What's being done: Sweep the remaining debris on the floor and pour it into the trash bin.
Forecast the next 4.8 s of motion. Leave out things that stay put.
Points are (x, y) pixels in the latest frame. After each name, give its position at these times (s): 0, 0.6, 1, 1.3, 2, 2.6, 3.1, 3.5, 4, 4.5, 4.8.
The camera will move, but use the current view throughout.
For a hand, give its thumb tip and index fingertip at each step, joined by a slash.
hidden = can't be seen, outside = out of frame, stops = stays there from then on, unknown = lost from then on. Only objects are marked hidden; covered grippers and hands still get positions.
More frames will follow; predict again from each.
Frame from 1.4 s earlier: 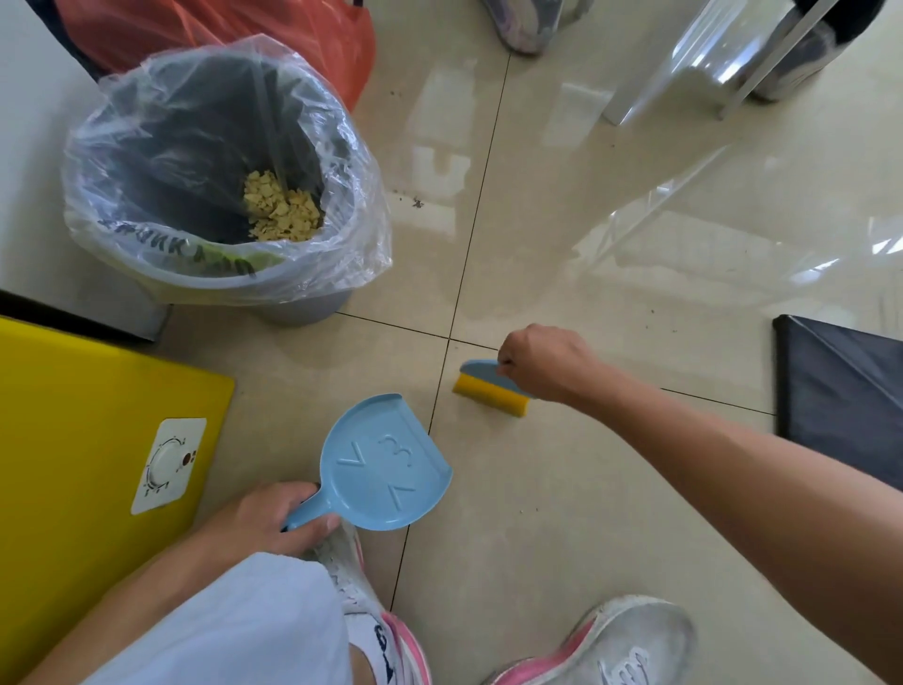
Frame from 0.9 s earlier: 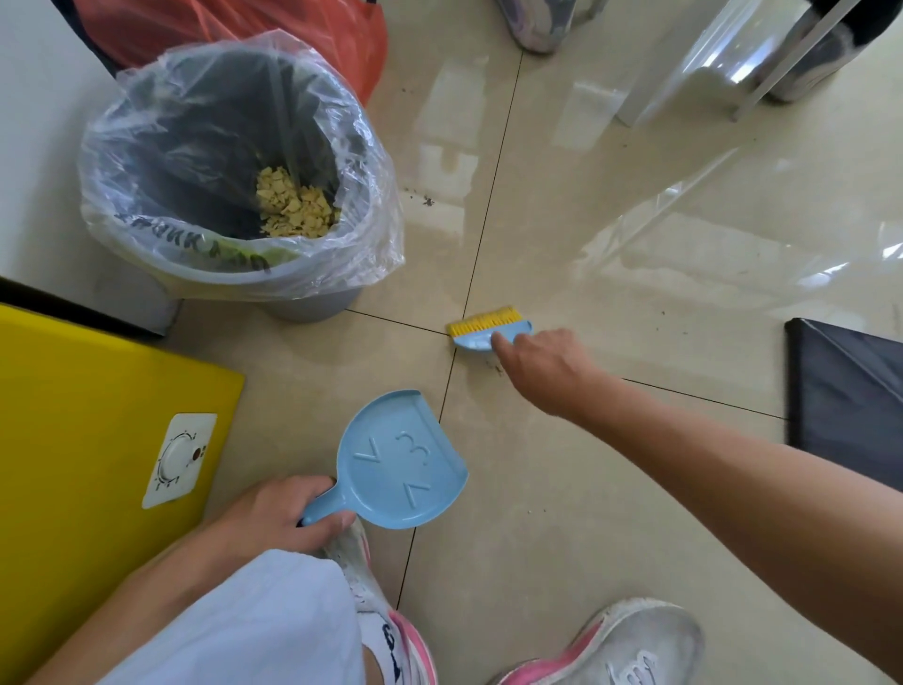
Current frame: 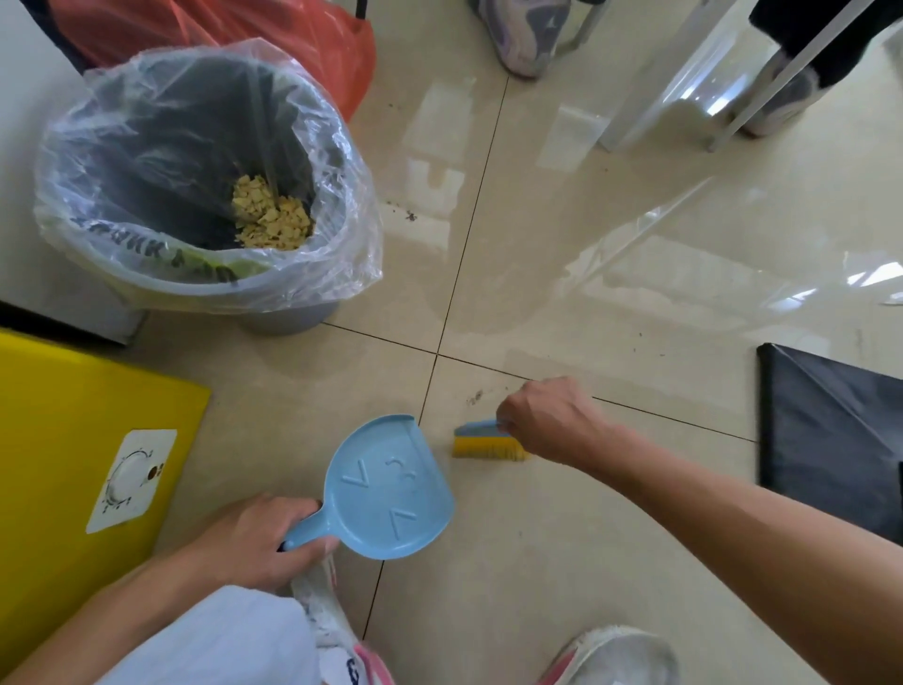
small blue dustpan: (387, 487) (383, 464) (420, 434) (416, 437) (398, 457) (383, 463) (365, 459) (362, 453) (409, 437) (436, 439) (452, 445)
blue hand brush with yellow bristles: (487, 439) (595, 349) (493, 375) (446, 419) (487, 382) (408, 452) (399, 409) (576, 349) (618, 336) (567, 363) (507, 402)
left hand: (342, 525)/(312, 530) (343, 504)/(295, 520) (391, 468)/(360, 478) (390, 470)/(361, 479) (367, 492)/(336, 505) (364, 496)/(324, 512) (340, 499)/(302, 537) (338, 488)/(327, 514) (383, 466)/(352, 491) (406, 466)/(370, 477) (426, 475)/(394, 496)
right hand: (515, 419)/(517, 424) (623, 352)/(628, 368) (511, 387)/(516, 406) (473, 412)/(488, 438) (515, 391)/(522, 407) (439, 443)/(459, 465) (441, 431)/(437, 441) (605, 358)/(598, 382) (630, 371)/(624, 372) (595, 373)/(604, 398) (524, 423)/(525, 451)

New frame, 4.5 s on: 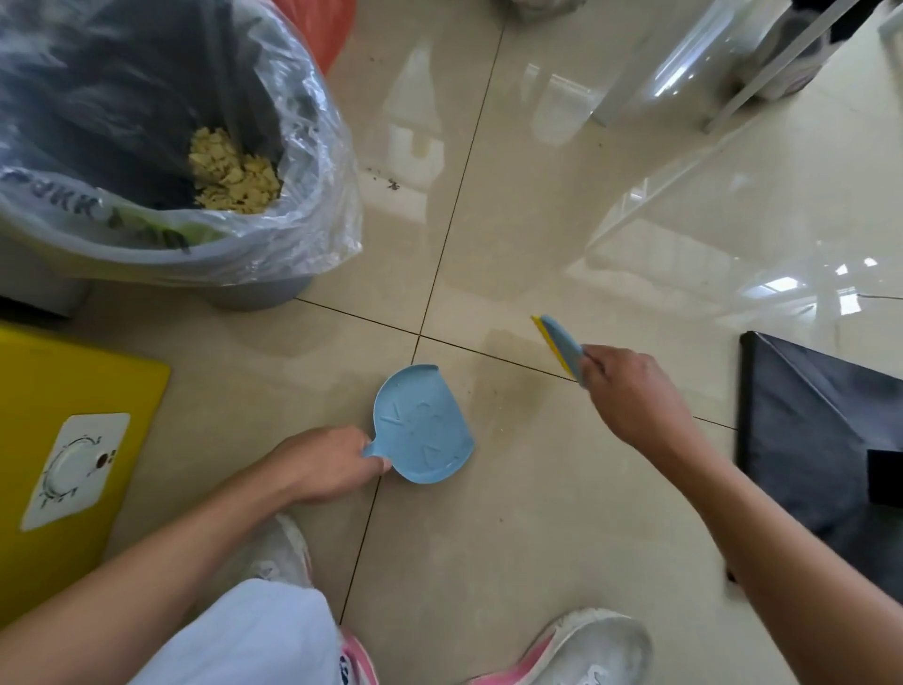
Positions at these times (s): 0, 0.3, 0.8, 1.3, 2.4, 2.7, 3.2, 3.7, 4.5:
small blue dustpan: (420, 425) (437, 431) (429, 448) (417, 458) (52, 65) (57, 124) (90, 167) (126, 299) (236, 371)
blue hand brush with yellow bristles: (560, 347) (495, 388) (492, 383) (533, 415) outside outside (107, 22) (211, 237) (249, 370)
left hand: (388, 453)/(349, 465) (408, 462)/(374, 484) (398, 478)/(364, 498) (386, 494)/(339, 515) (89, 127)/(73, 190) (136, 171)/(145, 245) (193, 225)/(172, 277) (192, 405)/(166, 490) (253, 439)/(240, 457)
right hand: (588, 359)/(597, 385) (512, 409)/(513, 438) (518, 391)/(524, 421) (573, 413)/(559, 427) outside outside (203, 119)/(243, 172) (318, 292)/(305, 348) (282, 401)/(287, 425)

